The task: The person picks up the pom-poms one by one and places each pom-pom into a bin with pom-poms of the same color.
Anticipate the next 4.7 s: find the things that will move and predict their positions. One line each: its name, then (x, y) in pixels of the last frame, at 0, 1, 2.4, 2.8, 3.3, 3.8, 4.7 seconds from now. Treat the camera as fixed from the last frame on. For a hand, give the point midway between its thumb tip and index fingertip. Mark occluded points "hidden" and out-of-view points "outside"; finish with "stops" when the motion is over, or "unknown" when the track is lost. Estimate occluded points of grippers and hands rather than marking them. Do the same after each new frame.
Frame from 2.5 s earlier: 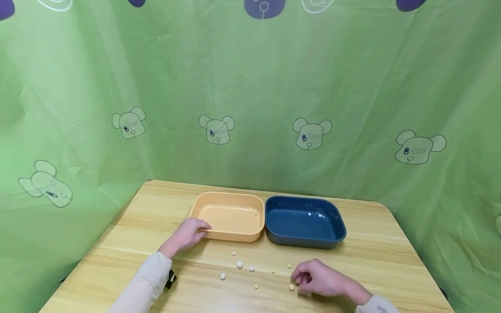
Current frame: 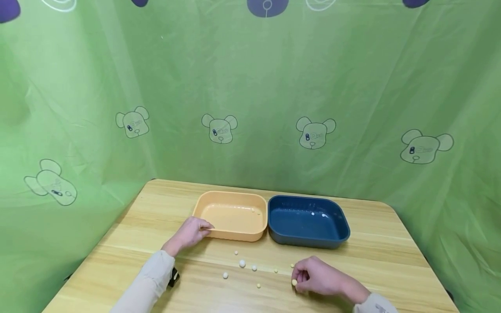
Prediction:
yellow pom-pom: (294, 282) (289, 257) (266, 227) (262, 224) (257, 223) (253, 222) (248, 220)
right hand: (306, 283) (301, 258) (278, 228) (274, 225) (269, 223) (266, 222) (262, 220)

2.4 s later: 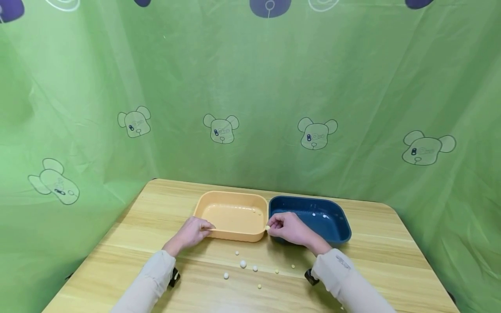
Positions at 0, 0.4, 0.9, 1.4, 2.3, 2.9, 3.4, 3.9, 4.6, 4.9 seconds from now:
yellow pom-pom: (268, 228) (264, 227) (259, 226) (255, 225) (249, 222) (245, 221) (227, 225) stops
right hand: (279, 229) (275, 226) (270, 223) (267, 222) (263, 220) (261, 218) (261, 216) (263, 213) (283, 222) (295, 229)

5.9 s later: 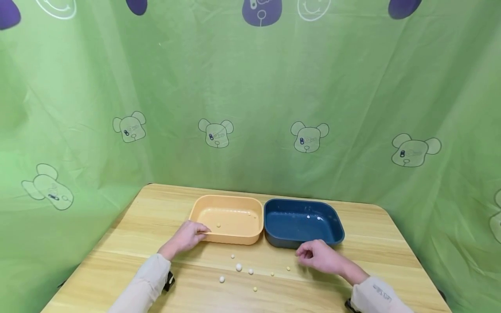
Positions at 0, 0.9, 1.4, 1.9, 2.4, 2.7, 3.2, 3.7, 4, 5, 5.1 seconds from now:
yellow pom-pom: (288, 269) (288, 269) (289, 268) (289, 269) (289, 270) (289, 268) (287, 260) (285, 253) (283, 247) (269, 231) (268, 230)
right hand: (308, 258) (302, 267) (300, 268) (300, 268) (301, 268) (301, 267) (298, 260) (297, 253) (294, 247) (280, 233) (278, 232)

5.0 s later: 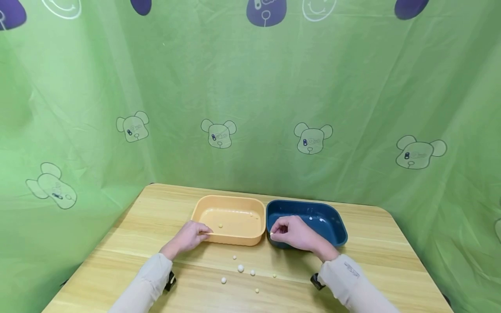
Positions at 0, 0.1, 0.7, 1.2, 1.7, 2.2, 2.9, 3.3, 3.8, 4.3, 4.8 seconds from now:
yellow pom-pom: (272, 233) (270, 232) (262, 228) (257, 227) (253, 226) (250, 226) (248, 224) (247, 223) (247, 221) (247, 219) (249, 231)
right hand: (282, 235) (281, 233) (274, 229) (269, 228) (265, 227) (262, 227) (260, 225) (260, 223) (260, 221) (260, 219) (260, 217)

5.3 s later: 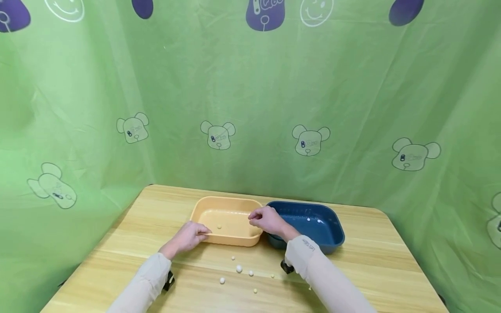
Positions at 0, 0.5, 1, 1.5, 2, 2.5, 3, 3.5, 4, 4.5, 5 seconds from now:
yellow pom-pom: (272, 276) (272, 276) (272, 276) (272, 276) (272, 276) (271, 277) (271, 276) (273, 277) (274, 273) (274, 263) (271, 256)
right hand: (262, 219) (275, 227) (284, 245) (290, 268) (287, 276) (282, 277) (283, 276) (285, 277) (286, 273) (285, 264) (282, 257)

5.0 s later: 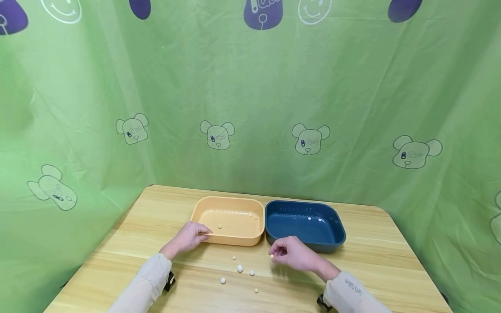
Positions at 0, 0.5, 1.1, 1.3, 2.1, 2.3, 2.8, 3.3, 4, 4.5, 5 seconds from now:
yellow pom-pom: (272, 256) (267, 246) (261, 233) (259, 230) (254, 222) (254, 220) (252, 217) (253, 215) (247, 229) stops
right hand: (283, 256) (278, 246) (272, 233) (270, 230) (266, 222) (266, 220) (265, 217) (265, 214) (265, 212) (266, 212) (266, 227)

